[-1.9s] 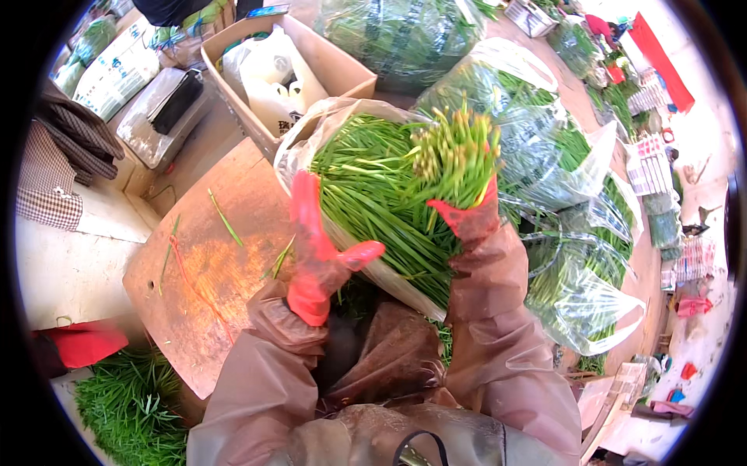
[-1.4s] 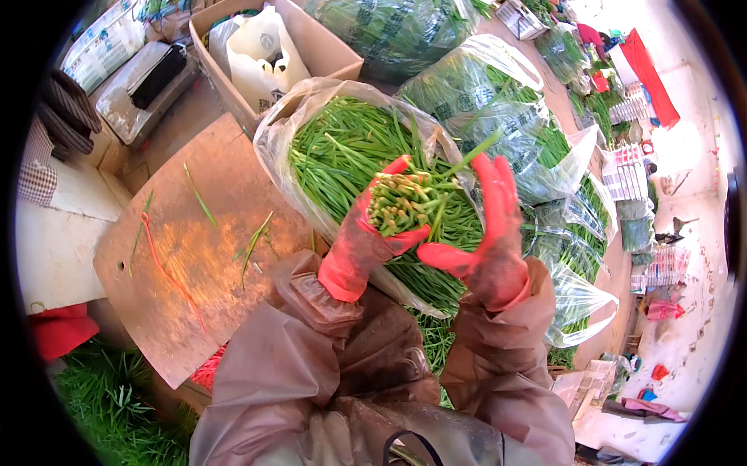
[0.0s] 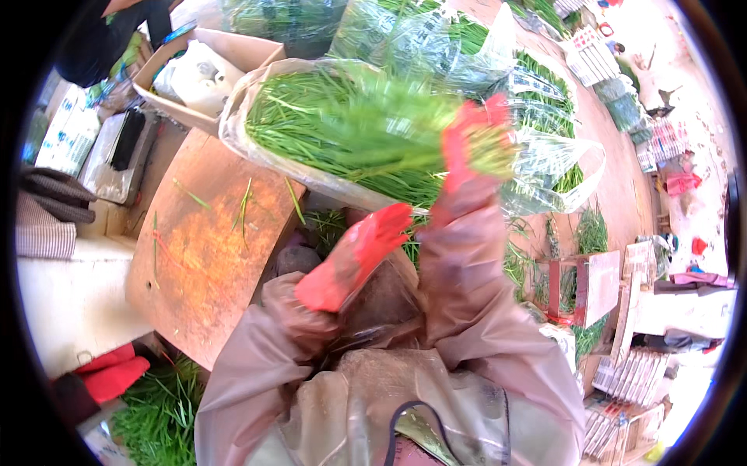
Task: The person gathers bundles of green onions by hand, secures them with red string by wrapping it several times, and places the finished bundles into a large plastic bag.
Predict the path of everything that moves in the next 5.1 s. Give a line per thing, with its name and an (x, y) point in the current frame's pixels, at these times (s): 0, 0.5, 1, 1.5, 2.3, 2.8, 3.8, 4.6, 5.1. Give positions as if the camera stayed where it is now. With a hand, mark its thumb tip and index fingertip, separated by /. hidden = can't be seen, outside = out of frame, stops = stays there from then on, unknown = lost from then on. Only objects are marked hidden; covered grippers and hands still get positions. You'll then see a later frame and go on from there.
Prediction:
bunch of green onions: (409, 130) (377, 205) (404, 228) (88, 159) (109, 199) (369, 284) (326, 347) (280, 213) (250, 219)
left hand: (372, 211)/(399, 203) (391, 254)/(409, 238) (395, 330)/(397, 273) (176, 224)/(159, 204) (153, 186)/(160, 158) (317, 285)/(341, 170) (407, 438)/(426, 417) (397, 329)/(412, 254) (194, 177)/(204, 132)
right hand: (473, 135)/(488, 117) (412, 317)/(403, 278) (428, 228)/(397, 205) (139, 308)/(116, 132) (355, 261)/(335, 205) (508, 280)/(533, 232) (420, 254)/(406, 232) (414, 324)/(369, 280) (405, 254)/(390, 248)

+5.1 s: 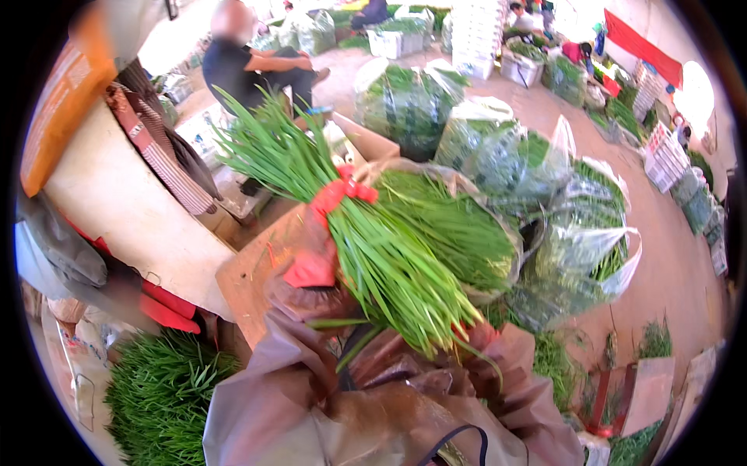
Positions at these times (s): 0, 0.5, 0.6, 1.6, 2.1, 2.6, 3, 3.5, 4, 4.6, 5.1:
bunch of green onions: (356, 221) (337, 209) (336, 210) (370, 218) (364, 227) (346, 221) (384, 196) (375, 212) (392, 200) (378, 207) (393, 209)
left hand: (337, 186)/(346, 170) (284, 152)/(292, 144) (296, 154)/(303, 144) (351, 182)/(354, 155) (314, 182)/(318, 166) (315, 169)/(317, 155) (358, 148)/(352, 145) (347, 163)/(351, 163) (372, 162)/(371, 157) (366, 177)/(359, 159) (377, 170)/(384, 169)
right hand: (454, 312)/(445, 307) (490, 321)/(505, 296) (451, 304)/(474, 265) (443, 277)/(444, 267) (508, 348)/(519, 326) (494, 336)/(500, 330) (417, 291)/(461, 253) (490, 318)/(488, 315) (466, 281)/(486, 254) (501, 333)/(506, 317) (450, 304)/(464, 309)

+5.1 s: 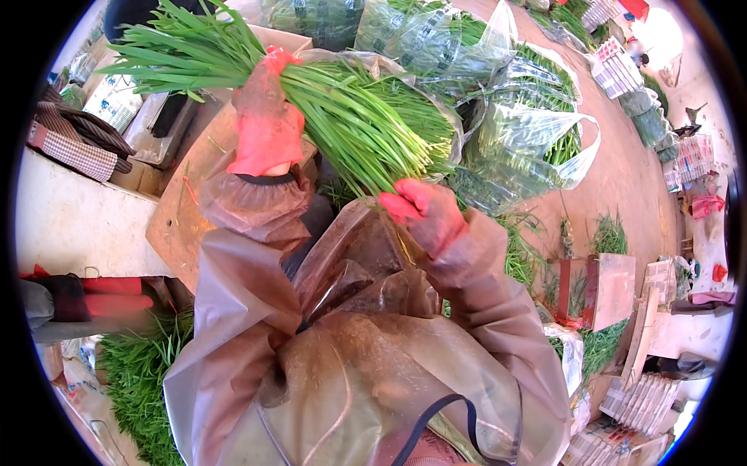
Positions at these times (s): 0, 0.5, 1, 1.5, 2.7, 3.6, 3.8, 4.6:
bunch of green onions: (303, 99) (304, 98) (298, 102) (319, 108) (296, 125) (317, 117) (319, 124) (311, 114)
left hand: (278, 57)/(288, 55) (287, 68)/(281, 52) (277, 66)/(274, 59) (298, 61)/(304, 58) (257, 78)/(263, 77) (296, 92)/(290, 70) (287, 85)/(288, 73) (265, 63)/(269, 59)
right hand: (391, 199)/(408, 203) (435, 196)/(441, 177) (448, 218)/(445, 210) (411, 169)/(416, 152) (443, 226)/(430, 230) (416, 185)/(404, 198) (450, 240)/(446, 253) (423, 187)/(431, 168)

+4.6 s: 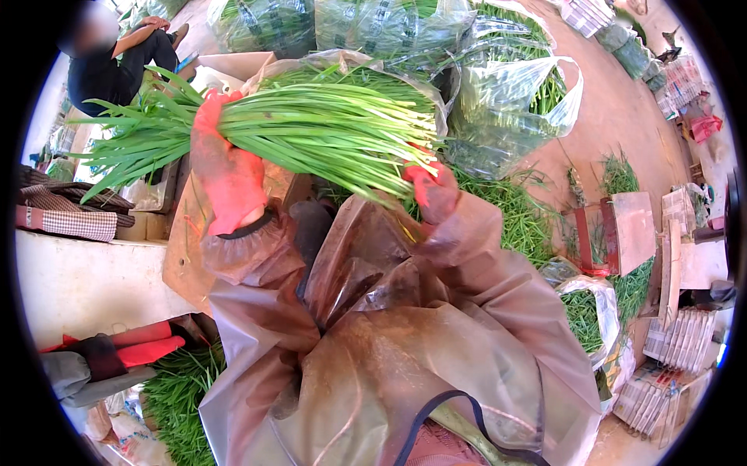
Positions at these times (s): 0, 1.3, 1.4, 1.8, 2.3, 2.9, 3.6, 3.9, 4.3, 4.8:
bunch of green onions: (274, 130) (255, 188) (252, 186) (258, 192) (258, 181) (259, 192) (262, 187) (255, 203) (259, 204) (264, 204)
left hand: (215, 97)/(219, 91) (165, 195)/(155, 157) (168, 196)/(158, 156) (175, 186)/(167, 141) (184, 167)/(176, 127) (170, 192)/(160, 151) (171, 187)/(162, 151) (156, 200)/(145, 164) (159, 199)/(153, 160) (159, 189)/(152, 152)
right hand: (410, 169)/(413, 148) (463, 178)/(464, 161) (436, 157)/(435, 142) (427, 180)/(419, 173) (402, 193)/(396, 189) (397, 188)/(397, 157) (383, 189)/(365, 181) (388, 175)/(365, 170) (392, 180)/(368, 173) (411, 197)/(398, 184)

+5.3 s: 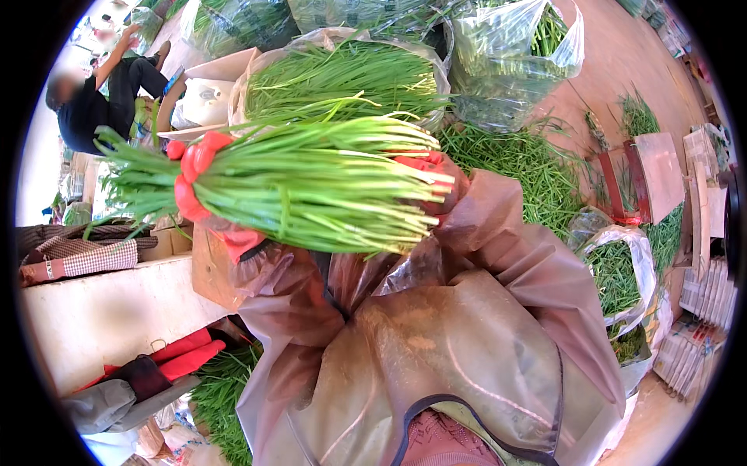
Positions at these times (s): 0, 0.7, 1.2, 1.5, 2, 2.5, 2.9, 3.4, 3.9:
bunch of green onions: (280, 184) (262, 166) (257, 164) (251, 168) (269, 151) (261, 160) (255, 162) (258, 167) (251, 173)
left hand: (181, 180)/(175, 153) (179, 161)/(177, 152) (195, 153)/(194, 143) (198, 151)/(193, 136) (238, 125)/(232, 110) (217, 135)/(222, 124) (208, 140)/(215, 136) (205, 149)/(212, 139) (181, 174)/(190, 173)
right hand: (418, 159)/(390, 151) (466, 165)/(463, 142) (406, 189)/(394, 177) (474, 188)/(469, 164) (346, 117)/(330, 89) (375, 163)/(370, 153) (354, 156)/(345, 142) (441, 121)/(429, 128) (479, 165)/(466, 165)

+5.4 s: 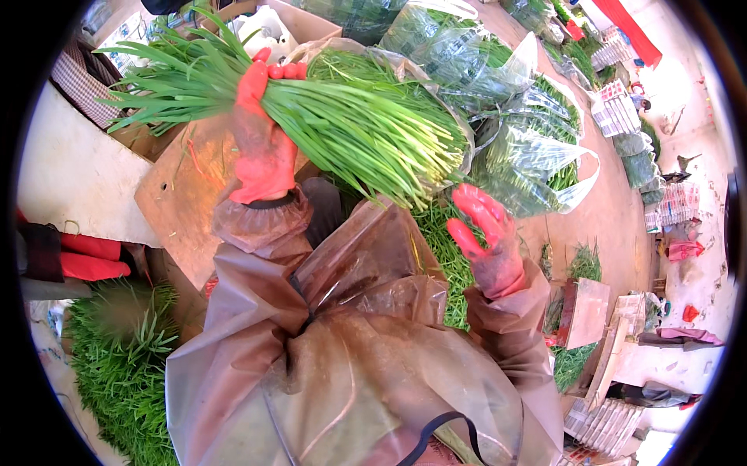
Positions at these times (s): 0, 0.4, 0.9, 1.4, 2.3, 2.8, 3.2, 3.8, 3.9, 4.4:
bunch of green onions: (306, 114) (306, 108) (339, 112) (345, 250) (355, 272) (342, 238) (352, 243) (359, 244) (355, 242) (328, 233)
left hand: (260, 64)/(270, 53) (262, 71)/(276, 49) (266, 61)/(282, 53) (266, 240)/(282, 199) (318, 290)/(343, 261) (302, 251)/(314, 237) (314, 248)/(324, 229) (330, 251)/(349, 239) (320, 248)/(347, 237) (300, 258)/(308, 238)
right hand: (455, 230)/(463, 203) (424, 157)/(444, 123) (352, 234)/(338, 221) (370, 202)/(353, 220) (426, 250)/(404, 243) (380, 243)/(381, 208) (393, 255)/(396, 230) (400, 266)/(412, 226) (425, 253)/(450, 223) (369, 244)/(395, 206)

